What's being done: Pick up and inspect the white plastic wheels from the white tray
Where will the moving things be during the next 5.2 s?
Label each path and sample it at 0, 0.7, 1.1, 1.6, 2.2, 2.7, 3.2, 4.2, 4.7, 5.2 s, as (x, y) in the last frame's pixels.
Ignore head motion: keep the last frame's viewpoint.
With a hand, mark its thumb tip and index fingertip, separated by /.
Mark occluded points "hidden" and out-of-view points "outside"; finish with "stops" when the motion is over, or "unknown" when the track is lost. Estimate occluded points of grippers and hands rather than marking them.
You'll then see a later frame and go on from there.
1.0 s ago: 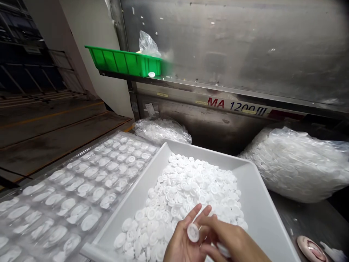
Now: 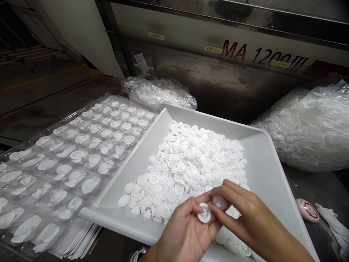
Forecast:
white plastic wheel: (204, 213) (203, 211) (204, 211) (201, 205) (200, 206) (201, 208) (202, 210) (194, 202) hidden hidden
white plastic wheel: (220, 202) (219, 199) (216, 198) (209, 193) (208, 195) (210, 200) (211, 201) (199, 192) (156, 92) hidden
left hand: (208, 208)/(222, 190) (205, 212)/(225, 186) (206, 208)/(221, 185) (206, 205)/(211, 185) (206, 200)/(210, 182) (204, 187)/(217, 183) (207, 194)/(220, 184) (194, 187)/(201, 180) (153, 71)/(159, 78) (181, 166)/(192, 164)
right hand: (215, 205)/(216, 209) (220, 207)/(219, 206) (222, 206)/(217, 206) (232, 213)/(214, 201) (216, 209)/(207, 196) (215, 209)/(205, 193) (216, 208)/(209, 203) (199, 210)/(195, 206) unknown

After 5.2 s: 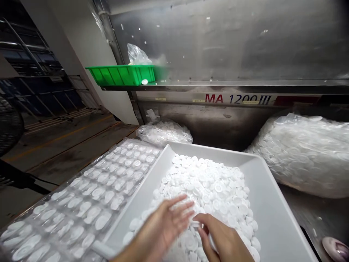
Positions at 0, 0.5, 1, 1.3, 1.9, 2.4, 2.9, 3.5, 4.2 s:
bunch of three white plastic wheels: (196, 224) (205, 239) (206, 240) (196, 229) (195, 230) (193, 228) stops
left hand: (176, 195)/(187, 193) (206, 226)/(208, 219) (206, 233)/(213, 210) (192, 223)/(193, 210) (190, 223)/(196, 208) (190, 221)/(191, 208) (189, 220)/(189, 210) (189, 222)/(188, 213) (187, 220)/(191, 206)
right hand: (201, 230)/(193, 232) (214, 249)/(198, 218) (217, 236)/(204, 207) (228, 259)/(213, 243) (215, 251)/(216, 253) (207, 219)/(205, 214) (206, 220)/(200, 207) (205, 219)/(200, 210) (209, 223)/(205, 200)

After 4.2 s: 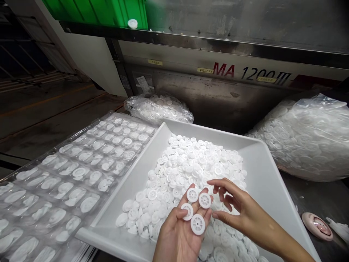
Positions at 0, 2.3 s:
bunch of three white plastic wheels: (193, 211) (199, 216)
left hand: (189, 206)/(190, 190) (195, 217)/(198, 189)

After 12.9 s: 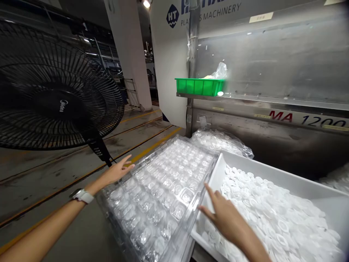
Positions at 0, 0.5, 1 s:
left hand: (134, 165)/(135, 160) (114, 218)/(103, 208) (120, 216)/(110, 209)
right hand: (202, 201)/(207, 183) (261, 236)/(258, 226) (257, 251)/(254, 251)

